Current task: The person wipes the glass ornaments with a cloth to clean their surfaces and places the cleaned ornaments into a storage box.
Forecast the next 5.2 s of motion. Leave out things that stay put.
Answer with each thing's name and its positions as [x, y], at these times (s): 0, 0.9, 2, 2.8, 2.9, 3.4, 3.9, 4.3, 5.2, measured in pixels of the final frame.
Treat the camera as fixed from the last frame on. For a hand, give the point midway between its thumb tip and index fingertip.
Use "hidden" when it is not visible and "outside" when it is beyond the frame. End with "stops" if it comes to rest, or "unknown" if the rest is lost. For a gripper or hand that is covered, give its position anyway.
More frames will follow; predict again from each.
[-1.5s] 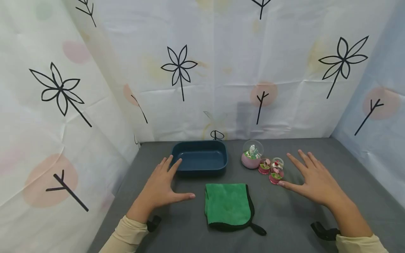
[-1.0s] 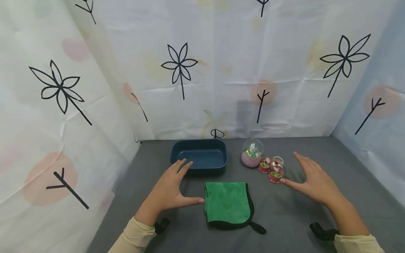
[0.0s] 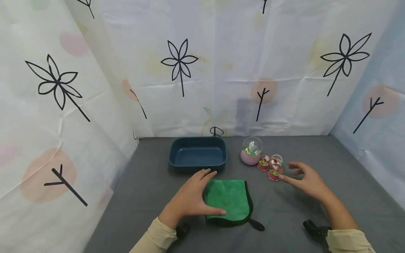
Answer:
green cloth with black trim: [228, 202] [228, 202] [228, 202] [228, 202] [228, 202] [232, 198] [232, 197] [232, 196] [225, 178]
small snow globe with pink base: [275, 171] [275, 171] [275, 171] [275, 171] [275, 171] [275, 172] [275, 171] [274, 170] [258, 171]
left hand: [220, 192] [231, 197] [234, 201] [233, 202] [233, 202] [233, 200] [232, 197] [231, 195] [228, 174]
right hand: [284, 171] [279, 175] [275, 177] [275, 177] [275, 176] [275, 177] [275, 176] [275, 175] [259, 175]

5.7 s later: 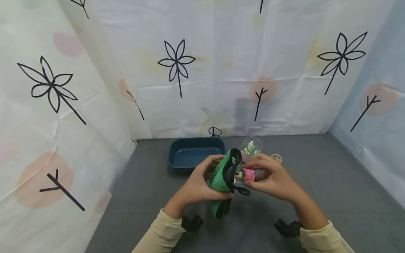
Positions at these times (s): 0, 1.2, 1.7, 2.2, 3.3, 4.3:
green cloth with black trim: [224, 181] [214, 177] [214, 180] [211, 179] stops
small snow globe with pink base: [244, 175] [227, 168] [225, 169] stops
left hand: [228, 175] [221, 168] [223, 173] [221, 171] stops
right hand: [244, 178] [236, 172] [232, 171] [232, 172] [231, 175] [230, 171]

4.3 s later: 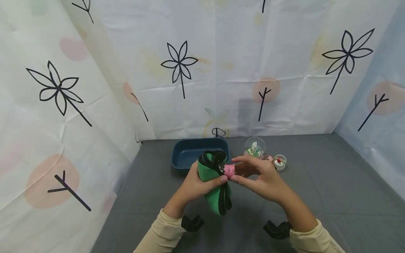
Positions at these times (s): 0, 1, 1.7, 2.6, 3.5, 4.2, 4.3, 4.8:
small snow globe with pink base: [225, 169] [226, 168] [225, 169] [226, 169] [243, 161] [236, 168] [234, 168] [232, 172]
right hand: [233, 172] [233, 174] [232, 173] [233, 173] [241, 159] [234, 173] [232, 174] [231, 177]

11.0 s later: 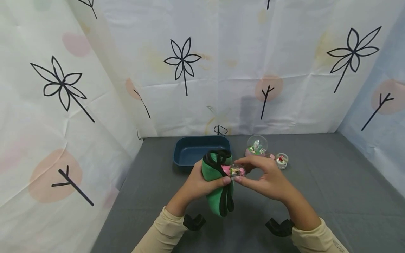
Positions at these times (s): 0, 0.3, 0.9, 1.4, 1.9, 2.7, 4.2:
green cloth with black trim: [218, 179] [219, 180] [218, 182] [219, 182] [214, 179] [188, 164] [167, 156]
small snow globe with pink base: [234, 171] [236, 172] [245, 168] [249, 165] [248, 165] [229, 159] [189, 152]
left hand: [227, 171] [228, 172] [228, 174] [228, 175] [223, 171] [195, 159] [172, 150]
right hand: [236, 174] [238, 173] [247, 167] [250, 164] [247, 164] [226, 157] [182, 154]

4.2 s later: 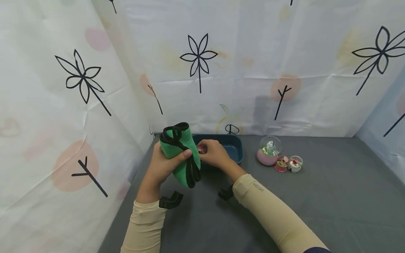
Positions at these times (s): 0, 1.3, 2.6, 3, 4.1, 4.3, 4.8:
green cloth with black trim: [182, 153] [181, 153] [187, 156] [190, 157] [193, 158] stops
left hand: [187, 147] [187, 147] [193, 151] [196, 152] [199, 151] stops
right hand: [194, 152] [195, 154] [258, 158] [291, 148] [296, 163] [296, 163] [296, 166]

